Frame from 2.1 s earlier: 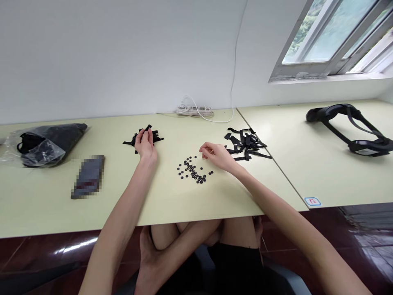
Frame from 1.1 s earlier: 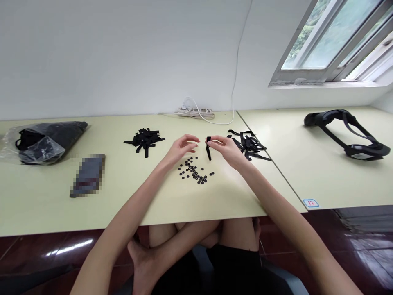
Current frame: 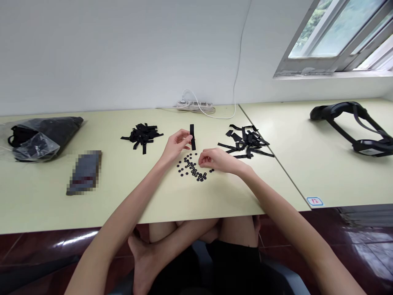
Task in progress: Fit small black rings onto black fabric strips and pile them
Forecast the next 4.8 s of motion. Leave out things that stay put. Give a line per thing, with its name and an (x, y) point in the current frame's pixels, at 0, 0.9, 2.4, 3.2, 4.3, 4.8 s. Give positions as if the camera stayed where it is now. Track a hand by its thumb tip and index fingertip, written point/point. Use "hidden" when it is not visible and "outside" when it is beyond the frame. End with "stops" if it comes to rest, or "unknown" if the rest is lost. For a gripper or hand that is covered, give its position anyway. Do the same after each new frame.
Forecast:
black fabric strip: (193, 137) (196, 139) (201, 141) (203, 140) (194, 142) (197, 143)
left hand: (194, 136)/(191, 138) (197, 137)/(196, 138) (204, 145)/(200, 133) (205, 142)/(203, 142) (197, 140)/(193, 143) (200, 141)/(195, 143)
right hand: (202, 164)/(201, 168) (203, 143)/(204, 144) (201, 144)/(206, 140) (201, 141)/(208, 140) (207, 161)/(206, 163) (207, 176)/(203, 176)

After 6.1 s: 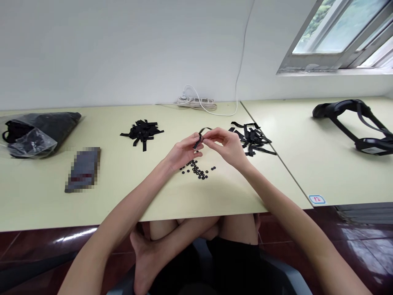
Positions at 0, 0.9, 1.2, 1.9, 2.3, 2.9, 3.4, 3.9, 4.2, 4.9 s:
black fabric strip: (201, 136) (206, 149) (211, 139) (218, 137) (216, 139) (208, 141) (201, 138) (178, 126) (160, 124) (145, 126)
left hand: (201, 137)/(198, 141) (203, 147)/(204, 154) (203, 140)/(205, 145) (201, 138)/(202, 144) (201, 138)/(203, 144) (204, 142)/(202, 140) (204, 137)/(199, 141) (180, 123)/(174, 128) (163, 123)/(161, 124) (145, 125)/(138, 122)
right hand: (203, 141)/(203, 139) (204, 146)/(202, 147) (210, 135)/(210, 135) (214, 131)/(213, 134) (211, 133)/(213, 136) (205, 137)/(205, 137) (201, 140)/(203, 143) (202, 144)/(203, 149) (205, 144)/(205, 148) (232, 143)/(224, 143)

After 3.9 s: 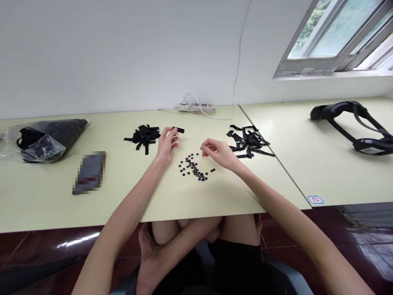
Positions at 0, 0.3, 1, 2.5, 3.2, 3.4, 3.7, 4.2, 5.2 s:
black fabric strip: (178, 130) (161, 129) (148, 131) hidden hidden hidden hidden hidden hidden
black fabric strip: hidden hidden (225, 147) (201, 146) (207, 143) (205, 141) (193, 136) (194, 135) (201, 141)
small black ring: hidden hidden hidden hidden hidden hidden hidden (196, 160) (201, 145)
left hand: (181, 127)/(175, 133) (164, 128)/(163, 129) (148, 130)/(141, 127) (199, 142)/(196, 140) (208, 153)/(205, 152) (205, 147)/(202, 149) (196, 139)/(196, 138) (198, 141)/(198, 138) (206, 148)/(203, 145)
right hand: (201, 147)/(202, 152) (204, 147)/(204, 151) (231, 145)/(224, 146) (200, 155)/(203, 144) (208, 140)/(210, 142) (207, 143)/(207, 144) (198, 161)/(196, 163) (196, 158)/(197, 163) (203, 145)/(203, 147)

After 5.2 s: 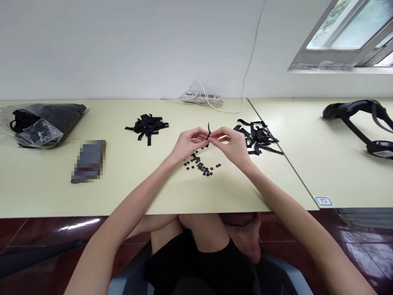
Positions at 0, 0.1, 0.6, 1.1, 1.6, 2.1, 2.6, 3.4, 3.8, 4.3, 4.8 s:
black fabric strip: (209, 134) (209, 134) (214, 138) (214, 135) (212, 140) (211, 138) (213, 141) (209, 137) stops
left hand: (213, 142)/(210, 138) (213, 142)/(210, 137) (214, 142)/(214, 136) (212, 136)/(211, 132) (212, 138)/(210, 136) (210, 135)/(209, 136) (209, 135)/(211, 136) (203, 134)/(204, 135) stops
right hand: (210, 139)/(210, 140) (211, 138)/(211, 139) (207, 138)/(210, 138) (211, 135)/(213, 135) (209, 136)/(211, 138) (210, 135)/(211, 135) (216, 134)/(213, 138) (203, 163)/(199, 164) (201, 163)/(200, 166) (202, 162)/(198, 164) (203, 161)/(199, 161)

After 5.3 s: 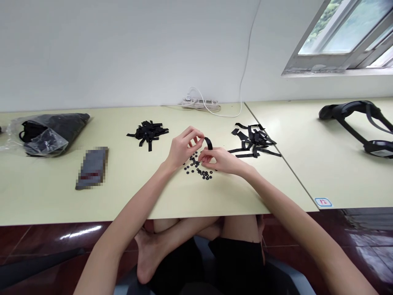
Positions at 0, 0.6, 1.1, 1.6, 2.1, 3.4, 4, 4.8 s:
small black ring: (200, 160) (204, 152) hidden hidden hidden hidden hidden hidden
left hand: (201, 138)/(203, 140) (202, 139)/(204, 140) (205, 140)/(206, 141) (207, 142)/(209, 143) (207, 142)/(209, 143) (208, 142)/(209, 142) (209, 142)/(209, 142) (213, 140)/(207, 139)
right hand: (202, 163)/(200, 164) (205, 152)/(204, 154) (210, 139)/(211, 140) (211, 138)/(211, 140) (210, 138)/(208, 142) (213, 135)/(213, 134) stops

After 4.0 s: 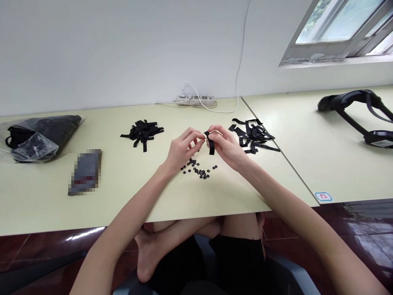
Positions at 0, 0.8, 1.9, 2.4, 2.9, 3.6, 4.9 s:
black fabric strip: (210, 142) (207, 138) (207, 134) (206, 137) (204, 138) (207, 137) (204, 138)
left hand: (204, 141)/(205, 141) (208, 139)/(203, 138) (209, 141)/(205, 139) (208, 138)/(205, 138) (208, 133)/(203, 139) stops
right hand: (207, 135)/(209, 133) (206, 134)/(209, 133) (209, 144)/(213, 140) (208, 138)/(210, 138) (207, 135)/(208, 135) (207, 135)/(209, 135) (205, 137)/(206, 136)

